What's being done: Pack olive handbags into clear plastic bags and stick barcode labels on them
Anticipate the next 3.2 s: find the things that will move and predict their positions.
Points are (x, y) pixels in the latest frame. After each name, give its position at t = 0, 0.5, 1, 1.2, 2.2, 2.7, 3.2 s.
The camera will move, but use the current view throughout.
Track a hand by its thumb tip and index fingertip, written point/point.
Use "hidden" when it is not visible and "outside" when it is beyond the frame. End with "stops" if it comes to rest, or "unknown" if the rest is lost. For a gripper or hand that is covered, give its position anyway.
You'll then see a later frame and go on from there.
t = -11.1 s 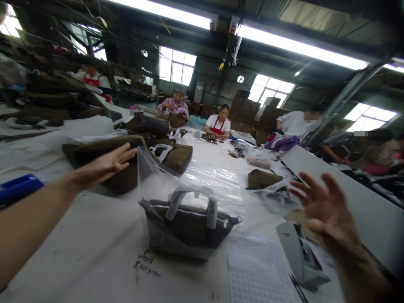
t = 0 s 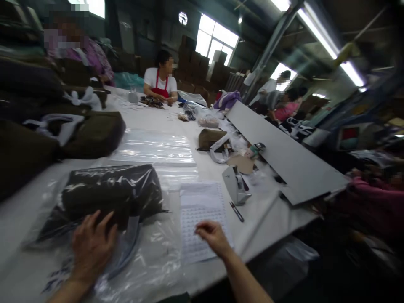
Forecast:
olive handbag in clear plastic bag: (107, 202) (109, 202) (110, 201) (112, 196) (116, 188) (114, 199) (111, 214)
right hand: (197, 231)/(196, 228) (247, 188)/(250, 184) (245, 202)/(251, 207) (201, 196)/(205, 199) unknown

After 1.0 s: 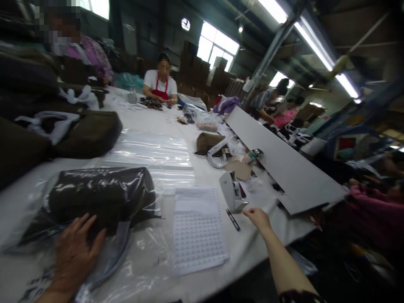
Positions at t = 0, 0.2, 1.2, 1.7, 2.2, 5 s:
olive handbag in clear plastic bag: (98, 205) (100, 199) (106, 190) (102, 202) (97, 219) hidden
left hand: (104, 230)/(96, 213) (102, 230)/(85, 215) (84, 229)/(87, 217) unknown
right hand: (242, 209)/(248, 215) (196, 202)/(200, 205) unknown

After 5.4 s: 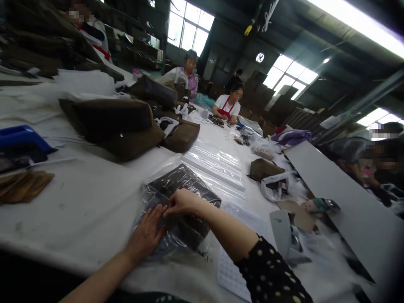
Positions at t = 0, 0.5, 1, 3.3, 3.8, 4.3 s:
olive handbag in clear plastic bag: (180, 210) (174, 210) (193, 203) hidden hidden hidden
olive handbag with wrapped handles: (110, 117) (110, 117) (110, 117) (110, 117) (120, 123) hidden
left hand: (165, 228)/(164, 208) (144, 222)/(144, 209) (159, 194)/(167, 199) (49, 105)/(54, 113) (83, 107)/(89, 112) unknown
right hand: (166, 216)/(172, 210) (197, 196)/(198, 184) (192, 232)/(188, 222) unknown

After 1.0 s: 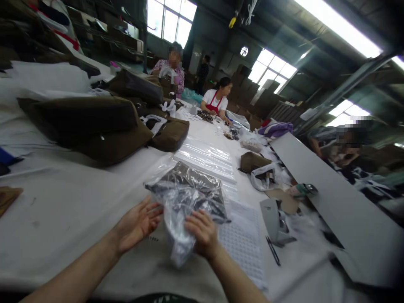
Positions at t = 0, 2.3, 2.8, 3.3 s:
olive handbag with wrapped handles: (85, 118) (85, 118) (101, 125) hidden
left hand: (153, 197)/(161, 202) (6, 107)/(15, 116) (52, 108)/(61, 113) unknown

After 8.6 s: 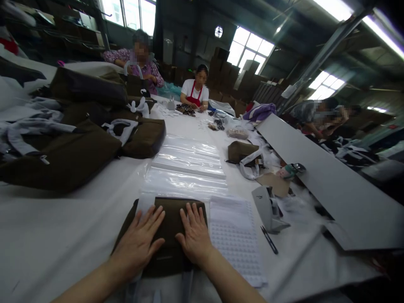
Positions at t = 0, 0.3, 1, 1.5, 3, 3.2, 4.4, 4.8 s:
olive handbag with wrapped handles: (165, 236) (165, 231) (172, 211) (172, 211) hidden (169, 232) stops
clear plastic bag: (186, 177) (186, 177) (184, 179) (182, 176) hidden (169, 219) (170, 217) (166, 219)
left hand: (162, 241)/(166, 215) (166, 237)/(171, 213) (171, 179)/(166, 179) (168, 168)/(166, 173) unknown
right hand: (181, 234)/(181, 211) (177, 232)/(180, 208) (187, 190)/(189, 186) (195, 175)/(194, 175) unknown

